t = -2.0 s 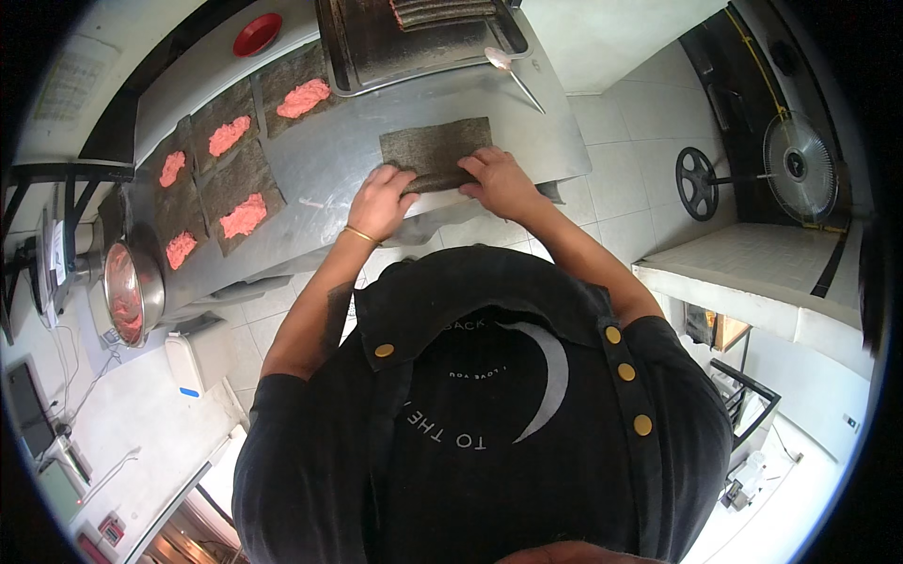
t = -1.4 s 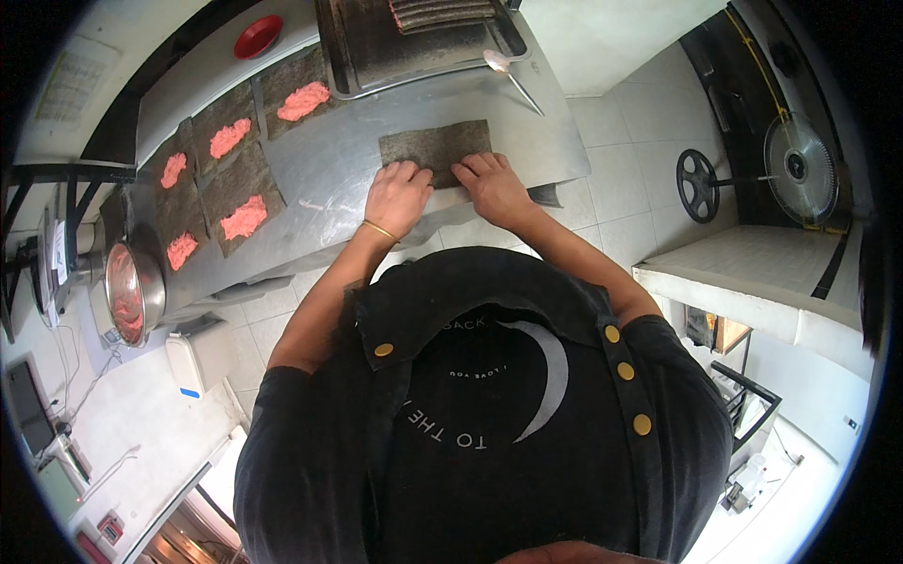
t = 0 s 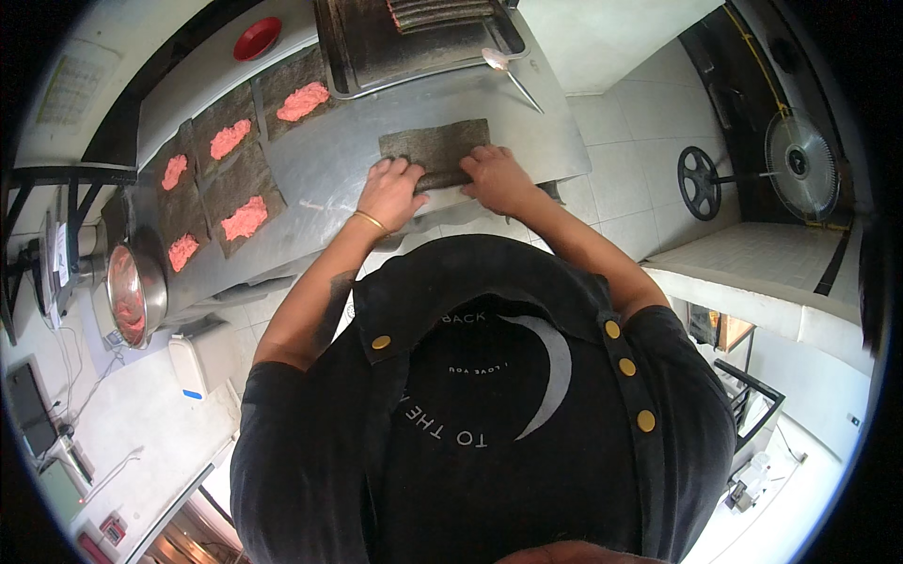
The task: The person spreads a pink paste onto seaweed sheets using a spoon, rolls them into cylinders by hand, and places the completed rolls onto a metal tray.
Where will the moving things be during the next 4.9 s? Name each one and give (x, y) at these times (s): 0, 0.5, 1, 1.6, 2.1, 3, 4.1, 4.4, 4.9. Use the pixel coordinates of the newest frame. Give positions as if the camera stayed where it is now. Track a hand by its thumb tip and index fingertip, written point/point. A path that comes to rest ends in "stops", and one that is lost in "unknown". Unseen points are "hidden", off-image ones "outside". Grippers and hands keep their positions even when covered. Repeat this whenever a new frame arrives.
left hand: (422, 196)/(419, 175) (403, 198)/(401, 176) (428, 200)/(424, 176) (418, 200)/(420, 177) (385, 208)/(389, 172) (376, 166)/(399, 150) (420, 204)/(417, 185) (406, 211)/(402, 187) (419, 211)/(419, 186)
right hand: (466, 189)/(468, 169) (471, 189)/(472, 171) (449, 196)/(447, 174) (466, 193)/(468, 173) (429, 203)/(421, 176) (419, 206)/(400, 178) (443, 201)/(439, 183) (486, 193)/(483, 172) (480, 194)/(476, 175)

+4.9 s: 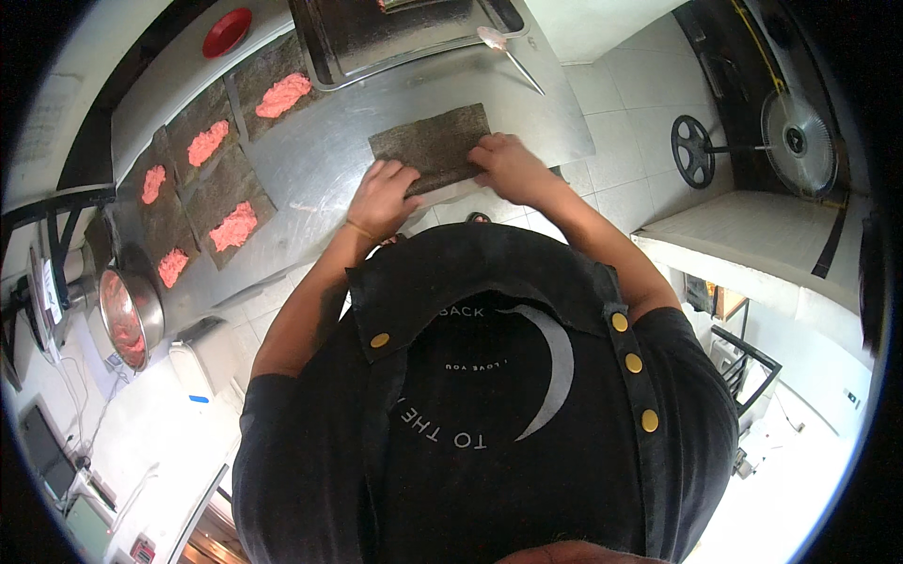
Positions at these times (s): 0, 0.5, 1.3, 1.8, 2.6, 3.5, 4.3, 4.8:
left hand: (417, 202)/(415, 176) (424, 201)/(425, 177) (425, 191)/(418, 175) (430, 190)/(423, 172) (431, 186)/(423, 165) (411, 196)/(405, 175) (423, 191)/(422, 167) (422, 186)/(422, 166)
right hand: (480, 180)/(474, 161) (458, 191)/(444, 170) (445, 191)/(438, 169) (451, 186)/(444, 165) (448, 177)/(442, 163) (460, 179)/(456, 164) (449, 179)/(433, 166) (456, 180)/(433, 162)

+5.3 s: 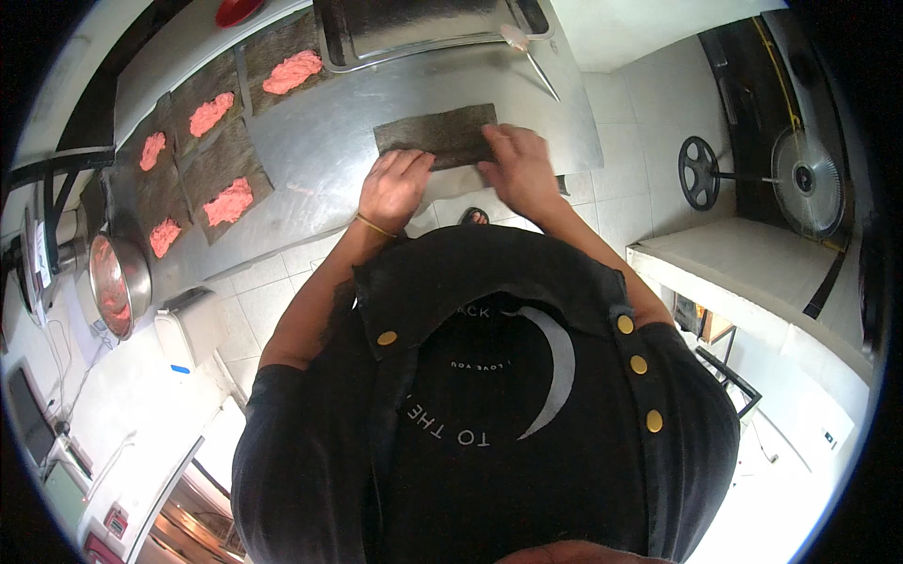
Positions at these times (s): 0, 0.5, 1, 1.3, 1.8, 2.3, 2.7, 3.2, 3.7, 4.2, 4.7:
left hand: (426, 175)/(430, 157) (468, 171)/(472, 145) (492, 160)/(490, 142) (487, 166)/(489, 137) (446, 173)/(441, 149) (414, 183)/(411, 156) (425, 183)/(419, 158) (377, 200)/(375, 169) (428, 183)/(420, 165) (427, 178)/(423, 165) (428, 175)/(435, 158)
right hand: (488, 162)/(488, 129) (490, 172)/(502, 140) (481, 191)/(499, 155) (507, 193)/(513, 160) (447, 185)/(451, 148) (459, 181)/(455, 148) (450, 177)/(447, 153) (474, 173)/(473, 149) (449, 178)/(445, 155) (450, 172)/(441, 156) (467, 168)/(450, 144)

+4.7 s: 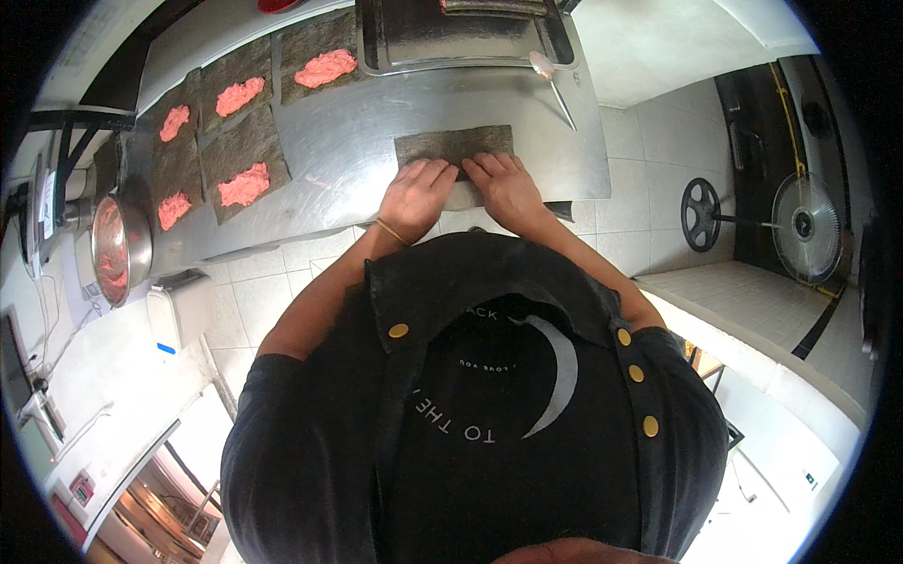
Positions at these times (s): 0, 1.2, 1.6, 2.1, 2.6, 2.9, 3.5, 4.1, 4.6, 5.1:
seaweed sheet roll with pink filling: (454, 155) (453, 144) (394, 156) (372, 161) (365, 165) (355, 168) (363, 162) (372, 153) (355, 163) (362, 152)
left hand: (444, 186)/(452, 171) (444, 162)/(447, 144) (387, 180)/(379, 158) (371, 188)/(363, 165) (367, 191)/(352, 164) (358, 195)/(319, 163) (355, 205)/(310, 161) (353, 196)/(322, 164) (350, 181)/(335, 169) (356, 170)/(349, 157)
right hand: (481, 184)/(467, 160) (468, 162)/(460, 139) (414, 163)/(402, 149) (295, 23)/outside (281, 11)/outside (301, 3)/(298, 8) (368, 167)/(380, 140) (400, 151)/(406, 118) (379, 166)/(365, 146) (380, 151)/(366, 140)

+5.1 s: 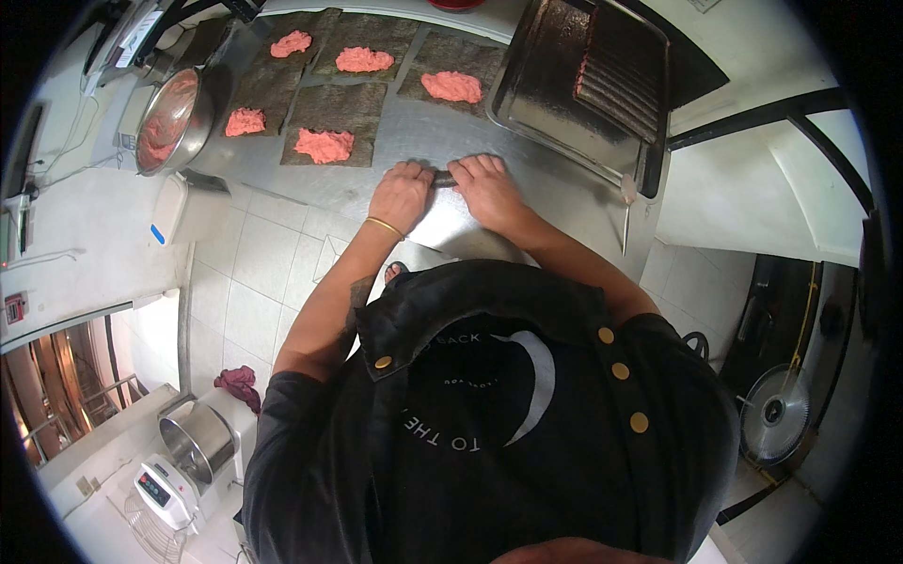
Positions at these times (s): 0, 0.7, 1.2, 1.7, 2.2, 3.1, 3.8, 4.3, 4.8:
seaweed sheet roll with pink filling: (443, 178) (449, 174) (553, 239) (543, 241) (463, 218) (445, 222) (401, 224) (361, 225) (317, 249)
left hand: (429, 190)/(429, 174) (432, 183)/(437, 165) (535, 237)/(540, 230) (510, 239)/(522, 222) (425, 223)/(431, 204) (400, 228)/(389, 216) (379, 234)/(367, 209) (358, 209)/(344, 219) (338, 244)/(324, 246)
right hand: (459, 186)/(452, 169) (465, 183)/(460, 169) (563, 253)/(562, 234) (538, 252)/(543, 235) (494, 236)/(496, 216) (446, 233)/(442, 214) (419, 238)/(413, 212) (408, 251)/(403, 209) (331, 292)/(271, 266)

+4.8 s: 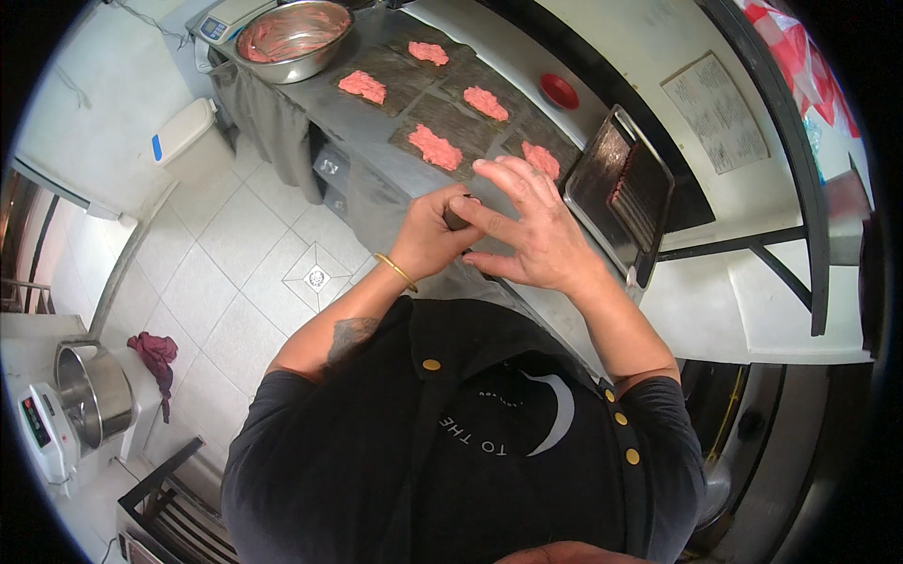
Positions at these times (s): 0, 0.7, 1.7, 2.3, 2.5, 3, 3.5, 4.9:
seaweed sheet roll with pink filling: (460, 221) (437, 213) (595, 248) (612, 233) (615, 231) (616, 231) stops
left hand: (484, 225)/(468, 222) (458, 187)/(441, 190) (563, 244)/(569, 228) (591, 219)/(595, 213) (596, 214)/(599, 206) (597, 219)/(603, 210) (599, 223)/(601, 215) (522, 252)/(526, 238)
right hand: (477, 258)/(460, 205) (465, 256)/(461, 203) (598, 265)/(596, 254) (611, 249)/(614, 244) (616, 245)/(620, 240) (617, 249)/(621, 243) (608, 251)/(613, 245) (600, 315)/(615, 300)

